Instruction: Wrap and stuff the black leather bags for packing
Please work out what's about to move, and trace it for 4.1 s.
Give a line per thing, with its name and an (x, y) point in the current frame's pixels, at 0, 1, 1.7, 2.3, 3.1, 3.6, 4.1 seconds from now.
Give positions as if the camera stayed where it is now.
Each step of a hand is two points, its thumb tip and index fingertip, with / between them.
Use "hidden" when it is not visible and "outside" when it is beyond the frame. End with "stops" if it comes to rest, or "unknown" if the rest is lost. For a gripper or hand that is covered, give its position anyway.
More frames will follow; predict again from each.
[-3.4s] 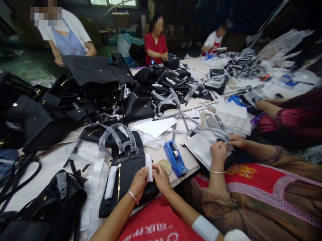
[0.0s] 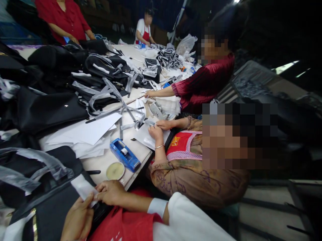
white protective wrap: (85, 189) (84, 189) (86, 190) (86, 193) (83, 195) (81, 198) (81, 198)
left hand: (97, 193)/(96, 189) (92, 191)/(91, 188) (93, 193)/(95, 190) (90, 192)/(92, 195) (79, 199)/(89, 191) (73, 189)/(86, 190) (78, 186)/(87, 190)
right hand: (93, 200)/(95, 194) (131, 157)/(132, 155) (133, 161)/(135, 164) (141, 171)/(143, 175) (89, 190)/(84, 185) (88, 188)/(82, 181) (91, 176)/(74, 185)

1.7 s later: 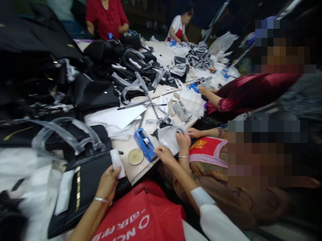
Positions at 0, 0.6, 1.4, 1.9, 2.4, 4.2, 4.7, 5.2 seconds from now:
black leather bag with gold zipper: (90, 187) (90, 187) (90, 187) (90, 187) (90, 187) (67, 10) (111, 59) (120, 69)
white protective wrap: (117, 163) (117, 166) (116, 166) (113, 168) (112, 169) (122, 90) hidden hidden
left hand: (123, 167)/(123, 166) (121, 166)/(121, 169) (115, 168)/(120, 165) (110, 160)/(117, 164) (111, 159)/(116, 164) unknown
right hand: (155, 151)/(155, 154) (160, 162)/(161, 166) (120, 164)/(116, 159) (118, 163)/(114, 156) (120, 154)/(108, 157) (126, 70)/(125, 65) unknown

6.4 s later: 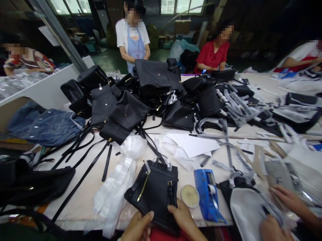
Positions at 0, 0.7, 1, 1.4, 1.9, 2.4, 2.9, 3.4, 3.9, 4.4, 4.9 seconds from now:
black leather bag with gold zipper: (156, 194) (161, 192) (160, 182) (159, 184) (154, 192) (160, 203) (162, 203) (159, 200) (161, 202) (158, 199) (158, 199)
left hand: (151, 211)/(148, 224) (145, 192)/(142, 188) (142, 194)/(140, 186) (140, 194)/(139, 185) (140, 193)/(139, 187) (140, 200)/(140, 194) (144, 205)/(143, 198) (122, 198)/(124, 198) (114, 202)/(111, 191) (117, 203)/(115, 190) (113, 199)/(111, 186)
right hand: (171, 209)/(167, 201) (159, 156)/(163, 153) (158, 144)/(158, 145) (175, 121)/(174, 121) (200, 67)/(195, 65) (158, 176)/(154, 175) (148, 168)/(145, 162) (155, 167)/(153, 163) (160, 165)/(155, 153) (124, 184)/(131, 180) (127, 181)/(127, 180)

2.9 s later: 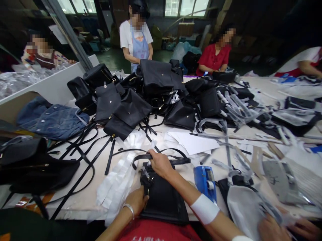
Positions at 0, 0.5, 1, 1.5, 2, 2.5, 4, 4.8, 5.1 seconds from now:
left hand: (146, 197)/(144, 192) (126, 189)/(127, 190) (116, 194)/(114, 183) (119, 195)/(118, 183) (116, 192)/(114, 180) (115, 190)/(113, 179) unknown
right hand: (150, 162)/(148, 156) (156, 162)/(155, 158) (161, 160)/(157, 150) (127, 177)/(133, 174) (130, 174)/(130, 174) (131, 180)/(128, 181) (136, 193)/(137, 196) (195, 206)/(191, 190) (193, 195)/(191, 188)

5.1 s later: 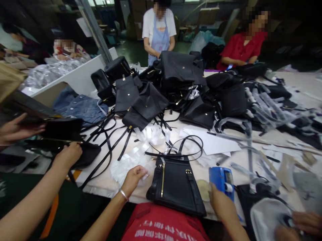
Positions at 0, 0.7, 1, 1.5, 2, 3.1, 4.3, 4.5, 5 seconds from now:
black leather bag with gold zipper: (175, 185) (175, 185) (175, 185) (176, 181) (175, 180) (177, 181) (177, 179) stops
clear plastic strap sleeve: (141, 179) (118, 169) (129, 156) (132, 145) (137, 144) (149, 147) (160, 142) (161, 139) (151, 135)
left hand: (148, 170)/(147, 174) (145, 173)/(144, 171) (145, 165)/(145, 170) (142, 160)/(143, 164) (143, 159)/(143, 164) (151, 164)/(151, 164) (154, 157)/(154, 161) (154, 156)/(154, 160) (146, 147)/(146, 149)
right hand: (211, 193)/(208, 186) (145, 168)/(147, 172) (148, 157)/(152, 163) (158, 146)/(158, 149) (163, 153)/(164, 158) (165, 159)/(165, 162) (166, 159)/(165, 160) (164, 159)/(162, 158) (165, 150)/(165, 150)

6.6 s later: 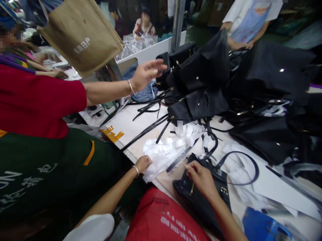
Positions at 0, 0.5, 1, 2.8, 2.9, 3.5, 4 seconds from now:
black leather bag with gold zipper: (206, 194) (206, 194) (206, 194) (206, 194) (206, 194) (199, 196) (201, 195)
clear plastic strap sleeve: (152, 171) (160, 168) (165, 159) (185, 163) (177, 159) (182, 155) (185, 154)
left hand: (152, 162)/(149, 164) (160, 152)/(159, 155) (155, 153)/(154, 150) (184, 161)/(183, 162) (180, 159)/(178, 159) (185, 152)/(184, 152) (189, 153)/(186, 153)
right hand: (188, 166)/(188, 172) (164, 170)/(166, 172) (175, 160)/(177, 165) unknown

